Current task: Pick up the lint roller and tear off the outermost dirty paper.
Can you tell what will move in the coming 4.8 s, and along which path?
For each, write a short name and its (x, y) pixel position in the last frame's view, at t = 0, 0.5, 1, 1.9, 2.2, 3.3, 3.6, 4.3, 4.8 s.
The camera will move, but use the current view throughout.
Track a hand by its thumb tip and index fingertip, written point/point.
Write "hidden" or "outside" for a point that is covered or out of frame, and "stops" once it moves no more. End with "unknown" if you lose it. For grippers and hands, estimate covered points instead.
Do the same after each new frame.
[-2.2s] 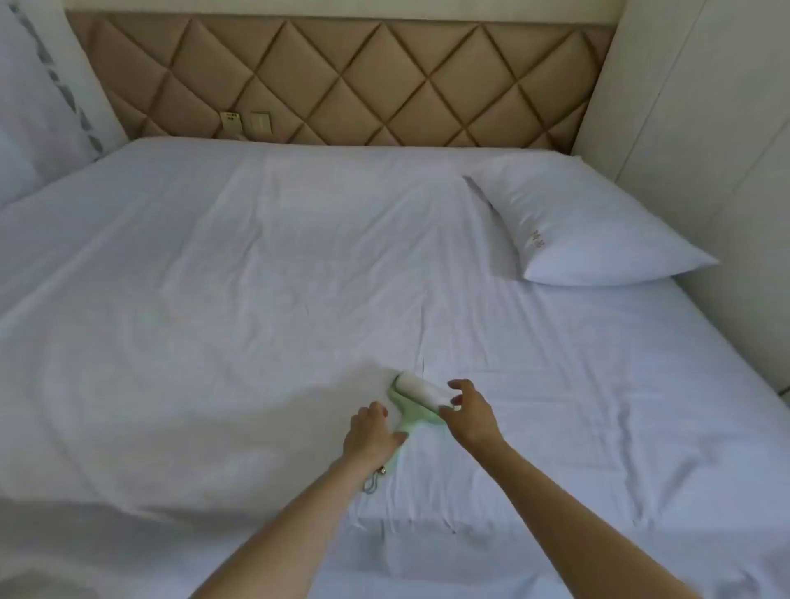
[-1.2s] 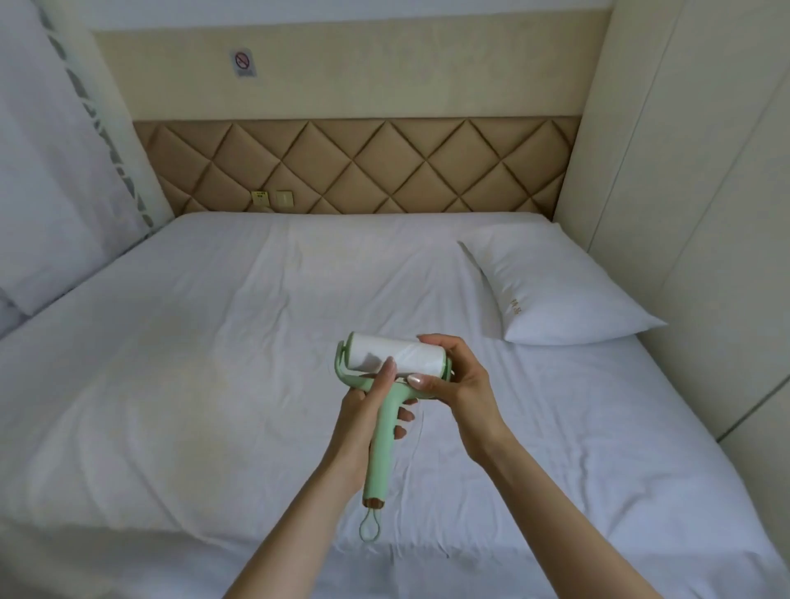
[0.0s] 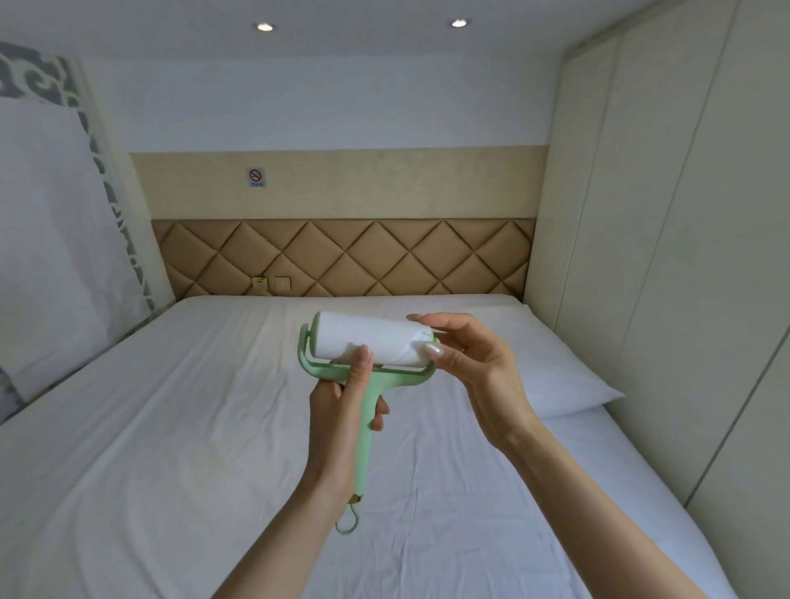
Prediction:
green lint roller: (369, 377) (365, 373) (356, 375) (342, 373) (347, 379) (343, 376) (348, 372) (341, 379) (357, 383)
white sticky paper sheet: (375, 340) (377, 334) (366, 336) (365, 335) (371, 344) (373, 346) (380, 343) (381, 360) (390, 355)
left hand: (367, 348)/(387, 361) (372, 350)/(385, 351) (356, 342)/(371, 347) (343, 337)/(359, 347) (352, 341)/(358, 351) (339, 327)/(359, 355) (344, 337)/(369, 351) (312, 325)/(358, 351) (335, 348)/(305, 311)
right hand: (424, 350)/(420, 324) (428, 330)/(430, 335) (417, 337)/(420, 342) (413, 342)/(413, 356) (408, 338)/(409, 365) (398, 368)/(398, 377) (411, 364)/(410, 375) (411, 385)/(428, 401) (426, 365)/(442, 385)

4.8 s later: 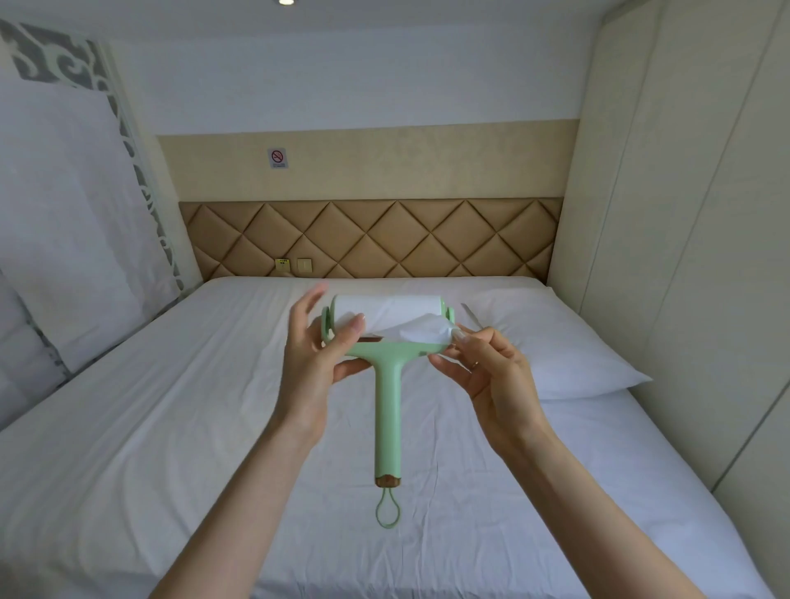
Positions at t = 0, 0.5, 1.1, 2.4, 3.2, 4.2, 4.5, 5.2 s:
green lint roller: (388, 353) (403, 356) (408, 349) (398, 347) (417, 344) (393, 341) stops
white sticky paper sheet: (420, 327) (422, 320) (430, 315) (420, 330) (429, 340) (417, 332) (423, 333) (416, 327)
left hand: (367, 318)/(337, 283) (362, 308)/(363, 316) (371, 311)/(374, 286) (351, 294)/(355, 289) (407, 365)/(392, 337) (401, 351)/(400, 315) (399, 352)/(404, 317) (393, 340)/(403, 319)
right hand: (455, 337)/(472, 356) (460, 336)/(481, 353) (464, 335)/(484, 350) (467, 329)/(454, 333) (449, 329)/(448, 336) (439, 333)/(436, 346) (453, 327)/(459, 342) (448, 341)/(460, 327)

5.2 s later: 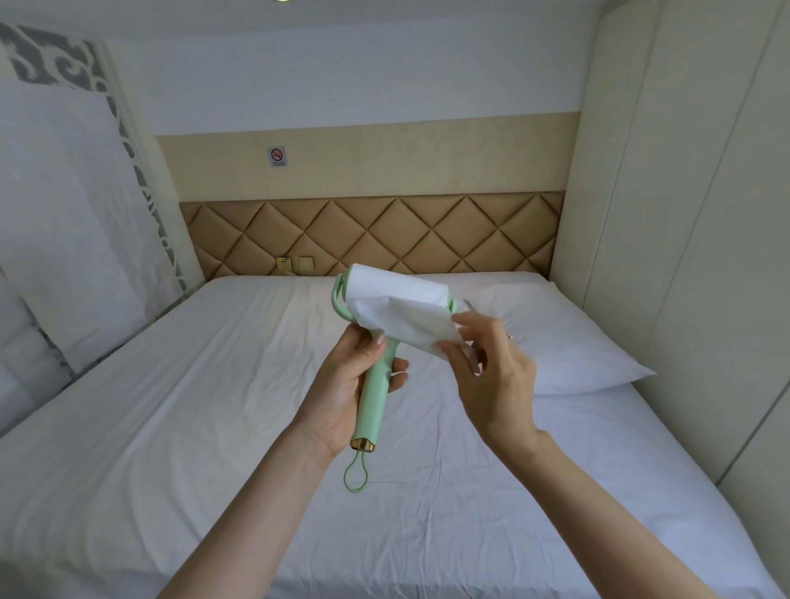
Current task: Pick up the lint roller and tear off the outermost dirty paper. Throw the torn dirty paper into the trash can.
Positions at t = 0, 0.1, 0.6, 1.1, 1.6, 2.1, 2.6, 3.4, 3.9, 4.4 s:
green lint roller: (388, 336) (386, 334) (385, 331) (388, 332) (385, 330) (386, 331) (382, 331) (377, 316) (430, 331) (618, 393)
white sticky paper sheet: (415, 324) (410, 323) (410, 318) (410, 322) (416, 319) (421, 324) (423, 331) (461, 316) (517, 330) (701, 449)
left hand: (391, 337)/(401, 316) (391, 335)/(399, 317) (390, 328)/(399, 305) (393, 340)/(394, 311) (389, 339)/(377, 308) (391, 336)/(393, 329) (386, 335)/(391, 328) (377, 322)/(379, 316) (425, 339)/(430, 334) (611, 403)/(614, 400)
right hand: (447, 337)/(459, 323) (452, 336)/(453, 332) (443, 344)/(435, 318) (451, 343)/(449, 338) (460, 344)/(458, 347) (465, 347)/(462, 345) (442, 345)/(451, 308) (459, 339)/(469, 349) (523, 359)/(537, 359) (695, 430)/(703, 442)

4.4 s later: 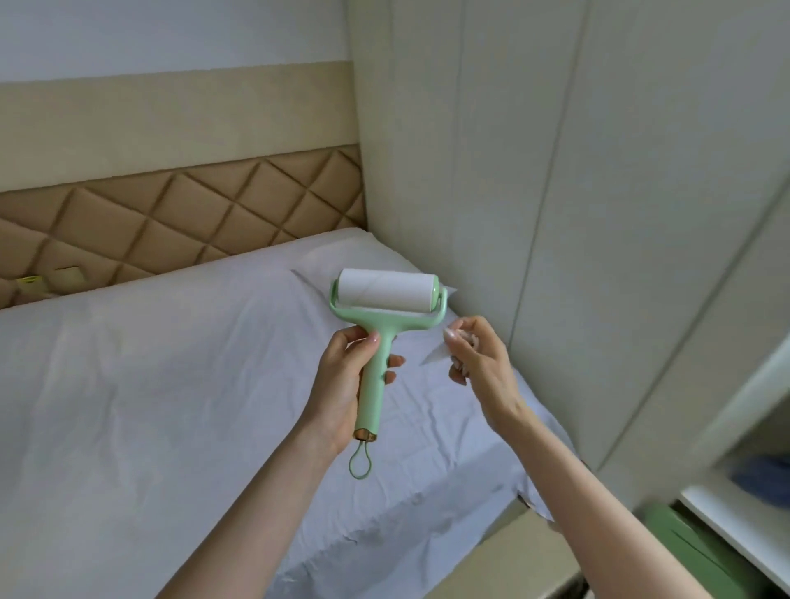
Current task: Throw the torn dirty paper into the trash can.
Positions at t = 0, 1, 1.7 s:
green lint roller: (384, 325) (681, 479) (738, 507)
white sticky paper sheet: (453, 347) (687, 532) outside
left hand: (380, 336)/(384, 332) (680, 511)/(679, 484) (734, 534)/(725, 504)
right hand: (448, 333)/(452, 341) (700, 557)/(684, 514) outside

